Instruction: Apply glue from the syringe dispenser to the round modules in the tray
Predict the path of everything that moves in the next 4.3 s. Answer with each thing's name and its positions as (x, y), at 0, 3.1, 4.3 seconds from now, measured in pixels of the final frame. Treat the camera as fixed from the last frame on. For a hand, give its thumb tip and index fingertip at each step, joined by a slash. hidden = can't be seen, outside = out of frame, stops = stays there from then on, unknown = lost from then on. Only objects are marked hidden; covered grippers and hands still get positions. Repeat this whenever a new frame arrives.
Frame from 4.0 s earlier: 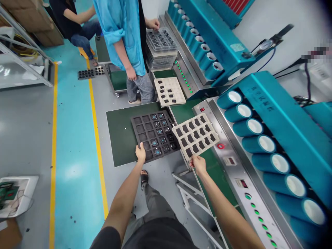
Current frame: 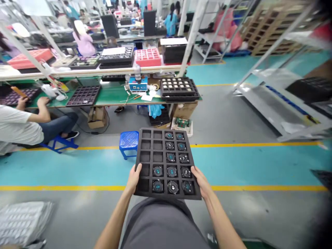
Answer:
black foam tray of round modules: (166, 163) (111, 98) (111, 98)
round black watch module: (188, 187) (117, 100) (117, 100)
round black watch module: (158, 186) (107, 103) hidden
left hand: (142, 162)/(143, 162) (118, 120)/(119, 123) (108, 101)/(108, 101)
right hand: (187, 165)/(185, 163) (124, 96)/(125, 96) (125, 96)/(127, 98)

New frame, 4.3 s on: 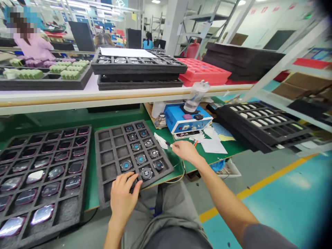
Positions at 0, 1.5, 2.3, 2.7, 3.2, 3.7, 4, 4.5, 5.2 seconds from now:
glue syringe: (168, 143) (176, 146) (174, 145) (175, 146) (180, 141) (193, 132) (189, 130) (184, 132) (178, 132)
small crumpled stained tissue: (160, 140) (160, 140) (166, 145) (167, 146) (170, 148) (169, 146) (169, 144) (170, 144) (168, 141)
left hand: (139, 179)/(137, 175) (161, 135)/(159, 135) (166, 141)/(165, 142) (165, 140)/(167, 142) (166, 145)/(167, 145) (166, 142)/(167, 143) (165, 141)/(167, 141) (166, 140)/(167, 141) (165, 137)/(165, 138)
right hand: (175, 147)/(174, 149) (187, 145)/(184, 149) (183, 143)/(178, 145) (182, 144)/(176, 145) (185, 138)/(182, 138) (206, 125)/(197, 129) (198, 120)/(188, 131) (190, 122)/(185, 131) (184, 125)/(178, 128)

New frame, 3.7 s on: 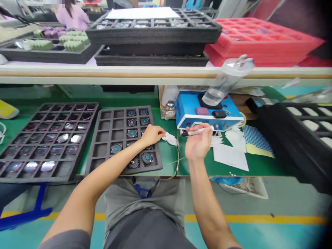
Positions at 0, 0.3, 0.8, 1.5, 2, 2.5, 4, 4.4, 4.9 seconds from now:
glue syringe: (197, 131) (193, 127) (188, 128) (181, 126) (185, 132) hidden (170, 139) stops
small crumpled stained tissue: (170, 138) (170, 137) (170, 137) (170, 133) (169, 131) (168, 123) stops
crumpled white wipes: (237, 139) (237, 139) (237, 139) (237, 139) (237, 139) (237, 139) (237, 139) (237, 139) (237, 126)
left hand: (165, 134)/(166, 135) (164, 132)/(166, 133) (165, 132)/(167, 133) (165, 129)/(165, 130) (162, 126)/(163, 127) (160, 116)/(159, 111) (147, 148)/(139, 143) (138, 153)/(136, 147) (138, 155)/(137, 148)
right hand: (214, 126)/(202, 128) (206, 117)/(189, 129) (197, 118)/(187, 127) (185, 120)/(179, 122) (183, 128)/(178, 126) (166, 138)/(163, 131) (249, 193)/(243, 190) (225, 166)/(224, 162) (236, 123)/(243, 113)

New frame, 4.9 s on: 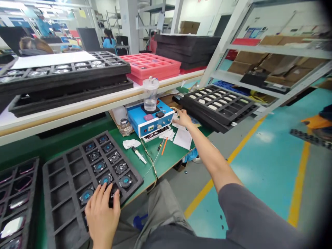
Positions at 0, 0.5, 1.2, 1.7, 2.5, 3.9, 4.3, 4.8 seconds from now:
crumpled white wipes: (178, 122) (188, 117) (182, 130) (187, 129) (183, 141) (172, 151) stops
single white wipe: hidden hidden (173, 135) (159, 140) (156, 142) hidden hidden hidden
round black watch module: (126, 181) (126, 181) (126, 181) (126, 181) (126, 181) (126, 181) (118, 185) (108, 192)
thin clear air tube: (155, 160) (155, 160) hidden hidden hidden (156, 169) (154, 168) (150, 169)
left hand: (116, 192)/(112, 184) (118, 185)/(113, 181) (177, 142)/(166, 132) (156, 138)/(154, 137) (154, 141)/(150, 139) (130, 190)/(125, 185) (120, 185)/(117, 181) (111, 191)/(105, 194)
right hand: (175, 121)/(175, 113) (193, 114)/(191, 112) (182, 126)/(179, 125) (184, 129)/(181, 130) (186, 136)/(184, 136) (170, 155)/(166, 155) (162, 157)/(159, 156) (144, 165)/(144, 161)

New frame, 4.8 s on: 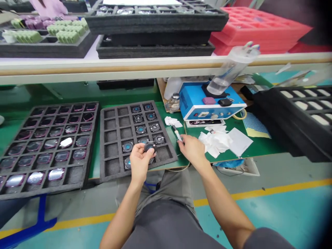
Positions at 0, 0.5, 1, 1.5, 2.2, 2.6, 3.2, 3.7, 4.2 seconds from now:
glue syringe: (178, 136) (178, 136) (178, 136) (178, 136) (178, 136) (179, 134) (183, 111) (183, 112) (213, 115)
round black watch module: (150, 147) (165, 148) (195, 147) (172, 158) (161, 152) (169, 145) stops
round black watch module: (128, 163) (128, 163) (128, 163) (128, 163) (128, 163) (128, 160) (162, 136) (162, 136) (166, 143)
left hand: (155, 148)/(144, 147) (169, 152)/(161, 145) (199, 151)/(189, 145) (173, 161)/(168, 146) (130, 165)/(126, 159) (130, 159)/(123, 154) (168, 136)/(158, 136) (163, 138)/(159, 136) (168, 144)/(165, 140)
right hand: (181, 141)/(180, 138) (171, 148)/(171, 150) (198, 148)/(200, 149) (175, 159)/(170, 156) (166, 152)/(166, 147) (183, 140)/(183, 135) (180, 110)/(179, 109) (183, 110)/(180, 110) (218, 108)/(218, 115)

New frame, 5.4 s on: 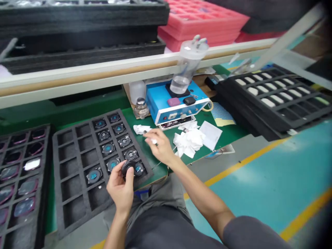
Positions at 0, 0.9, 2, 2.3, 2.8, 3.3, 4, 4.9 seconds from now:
round black watch module: (128, 168) (129, 165) (119, 181) (105, 174) (120, 164) (121, 162) (121, 169) (119, 173)
thin clear air tube: (160, 170) (160, 170) (178, 156) (167, 191) (168, 165) (161, 159) (161, 166) (156, 167)
left hand: (131, 167)/(126, 162) (132, 165)/(125, 160) (124, 178)/(115, 176) (111, 176)/(99, 170) (125, 166)/(115, 161) (127, 163)/(114, 158) (122, 169)/(117, 165) (119, 172)/(115, 166)
right hand: (148, 139)/(144, 136) (199, 108)/(196, 114) (158, 168)/(158, 171) (174, 176)/(173, 179) (167, 143)/(164, 140) (186, 106)/(181, 115) (181, 115)/(184, 119) (178, 115)/(180, 119)

